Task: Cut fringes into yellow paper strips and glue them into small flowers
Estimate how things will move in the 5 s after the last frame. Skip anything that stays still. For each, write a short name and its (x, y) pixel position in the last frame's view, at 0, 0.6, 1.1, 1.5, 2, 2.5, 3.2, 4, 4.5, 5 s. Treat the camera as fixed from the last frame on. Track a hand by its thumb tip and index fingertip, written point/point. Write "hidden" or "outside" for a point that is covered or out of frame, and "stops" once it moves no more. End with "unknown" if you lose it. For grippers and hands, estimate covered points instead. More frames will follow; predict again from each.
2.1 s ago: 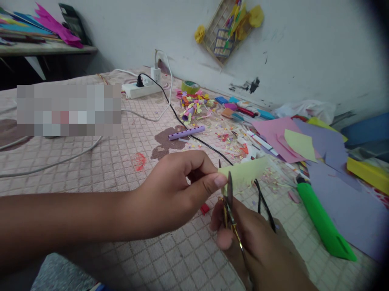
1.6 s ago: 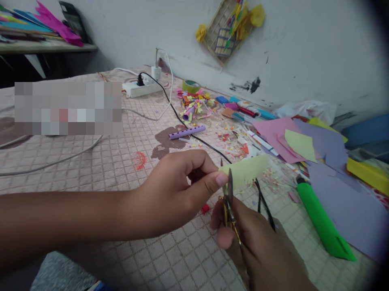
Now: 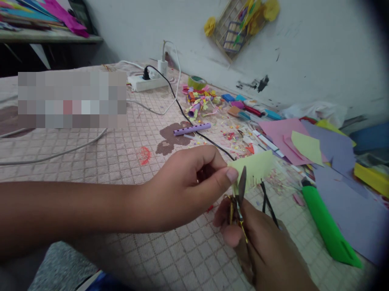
pale yellow fringed paper strip: (251, 169) (253, 170) (253, 170) (253, 170) (252, 168) (247, 165) (255, 199) (254, 201) (261, 169) (254, 178)
gold-handled scissors: (239, 212) (239, 212) (239, 212) (239, 212) (241, 216) (272, 216) (334, 216) (329, 216) (249, 223) (248, 225)
left hand: (239, 173)/(221, 187) (238, 172)/(221, 186) (238, 173)/(221, 187) (238, 173)/(221, 187) (238, 172)/(223, 185) (236, 166)/(219, 175) (247, 213)/(245, 175) (247, 191)/(230, 202) (238, 156)/(225, 172) (252, 175)/(232, 187)
right hand: (218, 217)/(221, 224) (219, 218)/(222, 226) (218, 217)/(223, 227) (219, 217)/(222, 227) (229, 228)/(227, 231) unknown

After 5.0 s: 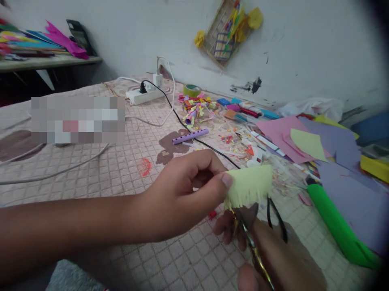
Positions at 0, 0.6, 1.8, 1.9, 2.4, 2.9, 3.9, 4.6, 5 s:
left hand: (246, 183)/(228, 196) (237, 178)/(229, 194) (237, 179)/(231, 196) (237, 179)/(232, 195) (233, 178)/(230, 193) (233, 177)/(228, 191) (228, 172)/(220, 187) (236, 180)/(233, 196) (235, 180)/(233, 196)

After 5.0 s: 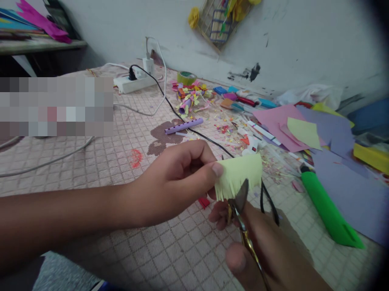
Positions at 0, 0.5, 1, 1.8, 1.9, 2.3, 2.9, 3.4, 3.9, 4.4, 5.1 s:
pale yellow fringed paper strip: (238, 175) (238, 175) (236, 173) (239, 173) (243, 174) (244, 174) (236, 165) (237, 173) (239, 173) (240, 174) (238, 172)
left hand: (225, 167)/(222, 184) (225, 167)/(220, 184) (224, 167)/(219, 181) (226, 168)/(218, 183) (226, 167)/(218, 182) (225, 166)/(217, 179) (220, 157)/(211, 173) (223, 166)/(213, 179) stops
right hand: (225, 254)/(216, 211) (225, 253)/(216, 211) (229, 252)/(214, 215) (239, 264)/(214, 212) (239, 268)/(214, 213) (237, 267)/(213, 212) (239, 268)/(215, 213) (234, 263)/(215, 212) (239, 273)/(214, 212) (242, 268)/(214, 212) (239, 277)/(216, 215)

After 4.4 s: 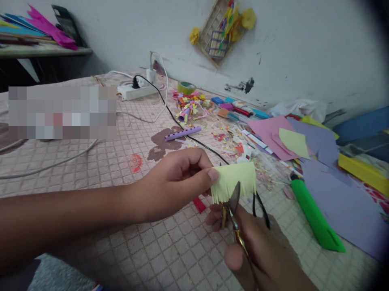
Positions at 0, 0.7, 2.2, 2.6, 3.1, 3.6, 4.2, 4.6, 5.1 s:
right hand: (232, 262)/(209, 216) (230, 271)/(211, 219) (227, 261)/(210, 216) (225, 255)/(208, 218) (221, 248)/(211, 219) (219, 243)/(211, 222) (218, 230)/(212, 222) (220, 230)/(213, 223) (215, 228)/(211, 221)

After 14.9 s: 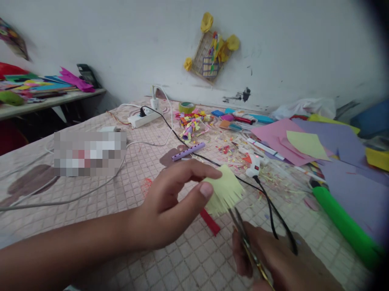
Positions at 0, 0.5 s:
pale yellow fringed paper strip: (224, 189) (234, 214)
left hand: (209, 186)/(221, 177) (226, 215)/(232, 177)

